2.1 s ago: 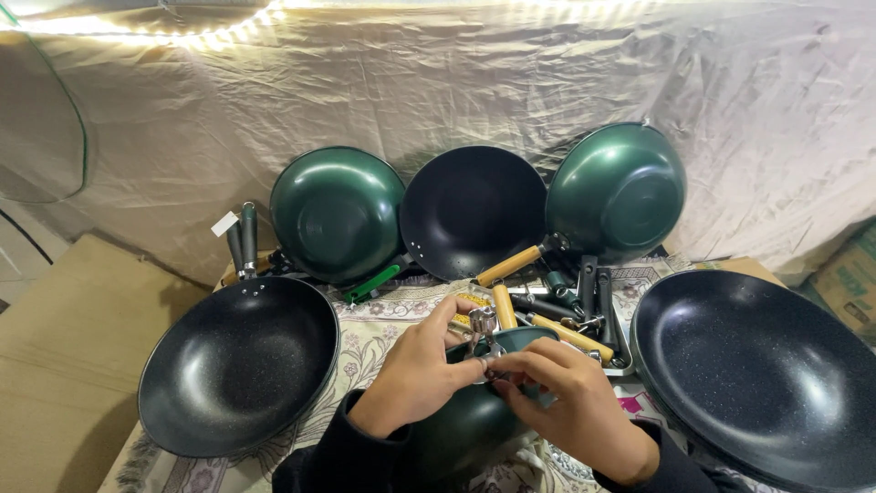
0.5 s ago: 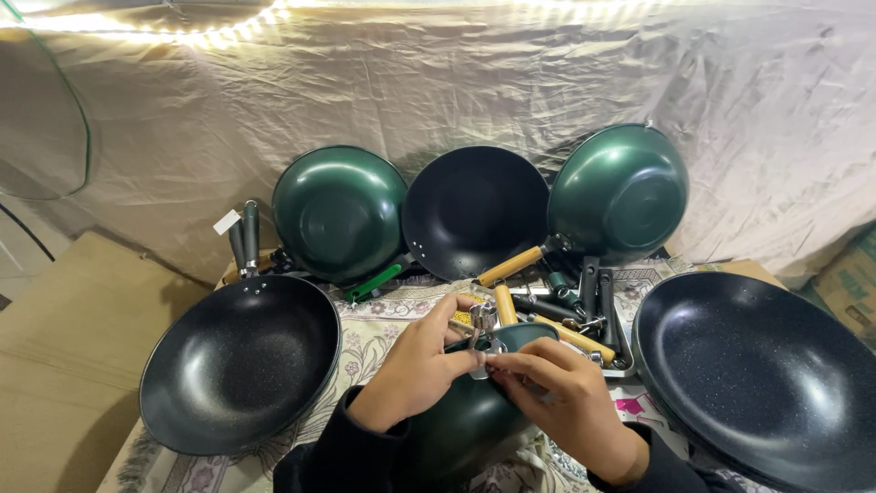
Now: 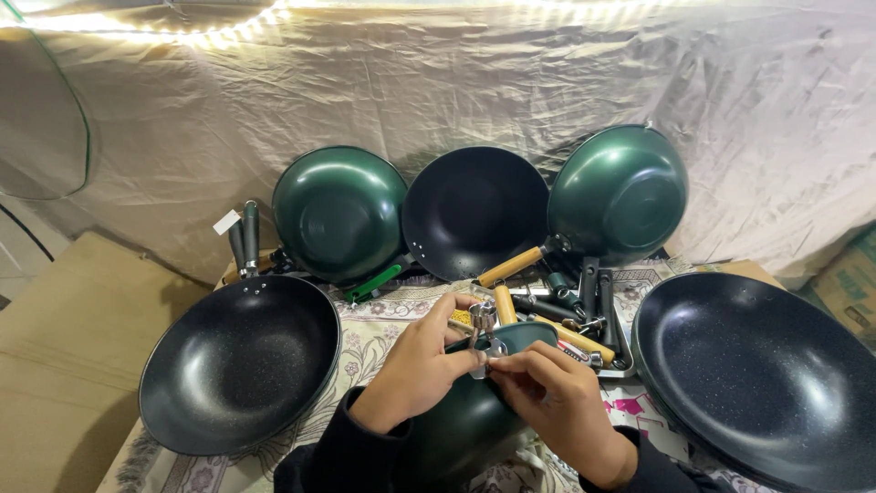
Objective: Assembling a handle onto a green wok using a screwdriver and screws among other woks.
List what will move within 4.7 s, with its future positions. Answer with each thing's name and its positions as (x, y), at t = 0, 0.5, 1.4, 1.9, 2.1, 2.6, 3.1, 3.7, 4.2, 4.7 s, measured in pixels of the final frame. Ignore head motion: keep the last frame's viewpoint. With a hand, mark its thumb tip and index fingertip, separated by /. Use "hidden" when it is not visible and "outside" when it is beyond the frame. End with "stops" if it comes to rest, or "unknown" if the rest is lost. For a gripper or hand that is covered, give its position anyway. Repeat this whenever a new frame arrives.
metal handle bracket: (485, 337) (485, 336) (486, 333) (482, 330) (474, 326) (471, 328) (470, 325) (468, 325) (470, 330) (470, 335)
left hand: (481, 357)/(480, 315) (482, 356)/(482, 316) (483, 355)/(478, 314) (480, 355)/(470, 307) (473, 348)/(470, 305) (467, 349)/(479, 327) (468, 342)/(473, 340) (469, 339)/(470, 341) (469, 346)/(477, 340) (470, 351)/(471, 352)
right hand: (495, 375)/(495, 365) (498, 373)/(490, 361) (496, 374)/(494, 363) (499, 370)/(490, 357) (511, 371)/(497, 351) (568, 378)/(561, 380) (585, 425)/(582, 431) (577, 424)/(577, 432) (576, 429)/(575, 433) (575, 432)/(566, 416)

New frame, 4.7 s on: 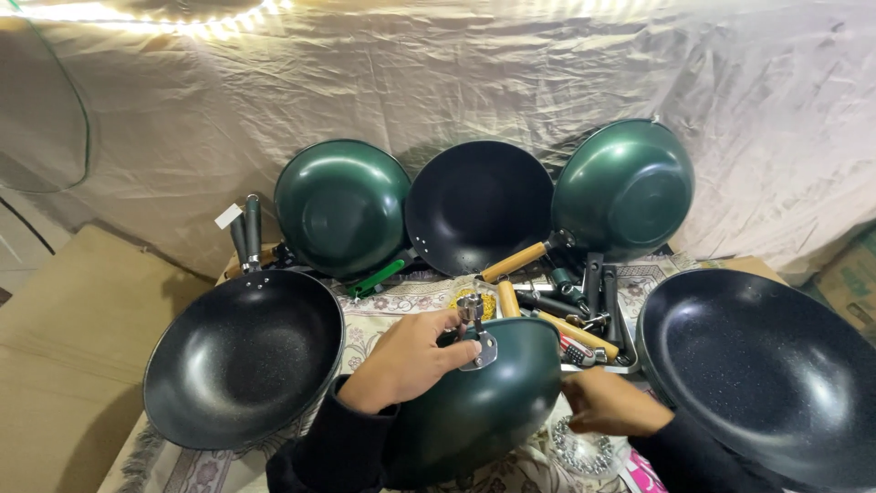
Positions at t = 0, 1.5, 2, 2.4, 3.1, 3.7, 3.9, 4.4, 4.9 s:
green wok without a handle: (469, 403) (510, 385) (515, 380) (511, 380) (484, 380) (474, 385) (466, 378) (459, 371) (459, 369)
metal handle bracket: (474, 331) (482, 356) (487, 353) (484, 352) (476, 334) (466, 328) (456, 320) (441, 310) (441, 307)
left hand: (474, 348)/(474, 348) (479, 372)/(468, 375) (482, 369)/(478, 366) (481, 366)/(471, 366) (473, 349)/(475, 345) (472, 340)/(468, 341) (463, 330)/(463, 332) (448, 318)/(447, 332) (448, 316)/(443, 332)
right hand: (577, 427)/(568, 411) (497, 354)/(482, 354) (496, 351)/(482, 358) (493, 348)/(482, 360) (492, 330)/(489, 342) (480, 322)/(489, 322) (522, 305)/(522, 299) (577, 437)/(565, 440) (576, 449)/(587, 444)

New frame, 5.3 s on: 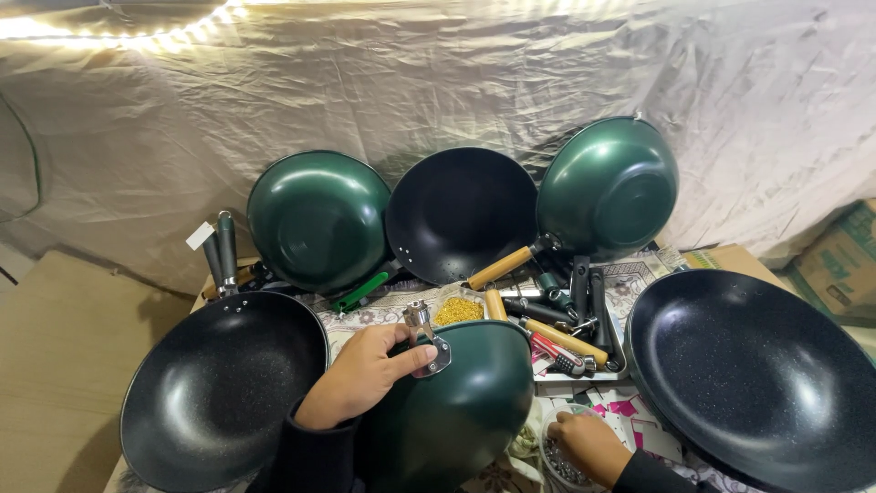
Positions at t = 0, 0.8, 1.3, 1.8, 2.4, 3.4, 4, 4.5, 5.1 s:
green wok without a handle: (445, 405) (445, 406) (448, 405) (445, 417) (447, 418) (451, 422) stops
metal handle bracket: (424, 338) (426, 339) (428, 340) (435, 347) (436, 347) (441, 354) stops
left hand: (433, 350)/(430, 363) (434, 350)/(426, 366) (437, 353)/(432, 365) (443, 359)/(435, 373) (444, 360)/(435, 373) (449, 369)/(448, 370) (447, 369)/(448, 367) (450, 367)/(450, 363) (448, 372)/(456, 364)
right hand: (563, 438)/(563, 444) (557, 439)/(565, 443) (544, 431)/(552, 434) (463, 354)/(462, 352) (453, 362)/(461, 355) (459, 371)/(454, 368) (461, 376)/(453, 361) (458, 374)/(460, 363) (466, 374)/(459, 367)

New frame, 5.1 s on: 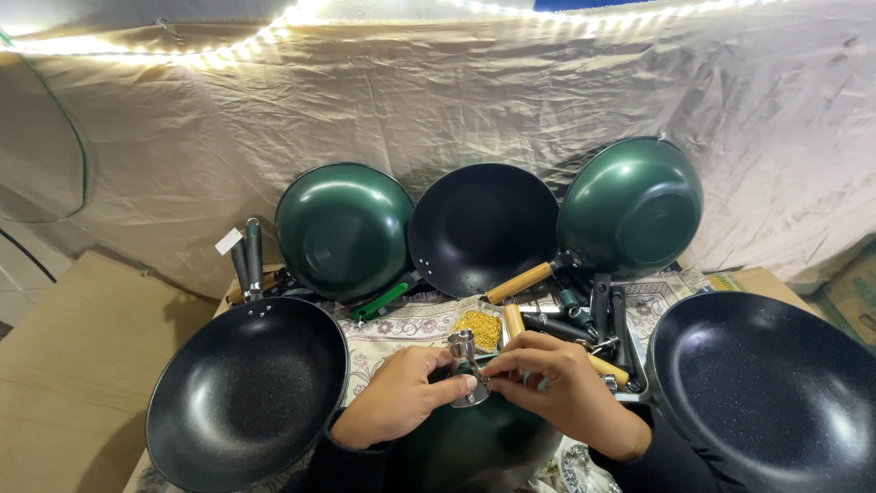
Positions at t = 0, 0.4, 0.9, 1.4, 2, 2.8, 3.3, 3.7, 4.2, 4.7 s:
metal handle bracket: (465, 367) (467, 372) (469, 371) (468, 371) (467, 372) (464, 369) (453, 360) (450, 358) (452, 361) (453, 369)
left hand: (472, 381)/(479, 374) (474, 385)/(473, 388) (479, 384)/(467, 394) (477, 385)/(462, 396) (478, 386)/(464, 398) (472, 382)/(470, 386) (461, 372)/(453, 388) (458, 368)/(455, 383) (460, 372)/(457, 387) (461, 381)/(454, 399)
right hand: (490, 384)/(483, 377) (492, 390)/(483, 380) (484, 396)/(493, 379) (491, 395)/(487, 377) (490, 396)/(490, 374) (504, 391)/(502, 378) (576, 423)/(575, 425) (606, 472)/(587, 477) (596, 491)/(587, 481) (596, 480)/(588, 485)

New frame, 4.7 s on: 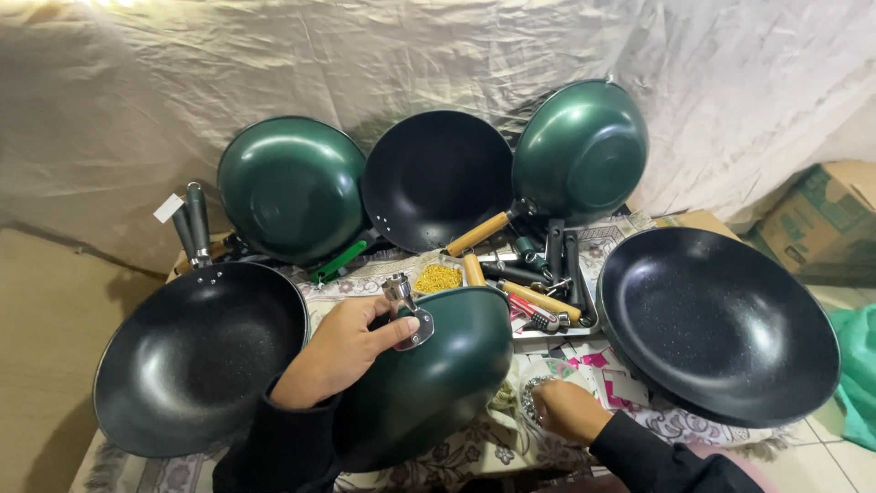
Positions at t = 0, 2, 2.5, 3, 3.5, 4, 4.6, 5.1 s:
green wok without a handle: (423, 375) (422, 383) (426, 395) (431, 401) (432, 404) stops
metal handle bracket: (405, 311) (405, 317) (421, 329) (425, 333) (431, 337) (433, 339) stops
left hand: (413, 321)/(407, 340) (415, 326)/(412, 346) (429, 339)/(421, 354) (438, 343)/(420, 352) (442, 347)/(425, 359) (443, 350)/(423, 365) (442, 350)/(431, 364) (444, 353)/(432, 368)
right hand: (553, 412)/(546, 417) outside (464, 350)/(476, 350) (447, 355)/(448, 350) (456, 353)/(446, 335) (455, 359)/(451, 341) (455, 358)/(450, 342) (459, 360)/(458, 345)

